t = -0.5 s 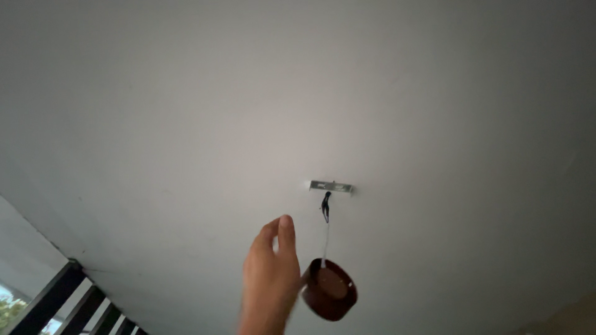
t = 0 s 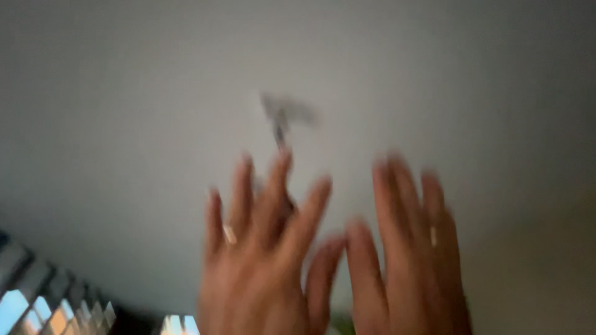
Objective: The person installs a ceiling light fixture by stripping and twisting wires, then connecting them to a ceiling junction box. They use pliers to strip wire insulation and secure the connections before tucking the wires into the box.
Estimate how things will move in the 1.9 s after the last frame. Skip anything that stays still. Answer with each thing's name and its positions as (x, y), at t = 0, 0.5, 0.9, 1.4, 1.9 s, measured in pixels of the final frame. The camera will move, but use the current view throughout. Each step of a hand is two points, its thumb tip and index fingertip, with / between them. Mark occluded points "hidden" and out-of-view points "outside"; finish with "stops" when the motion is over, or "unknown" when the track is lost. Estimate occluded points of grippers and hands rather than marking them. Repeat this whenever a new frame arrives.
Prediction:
left hand: (333, 249)/(319, 197) outside outside outside outside
right hand: (358, 236)/(384, 178) outside outside outside outside

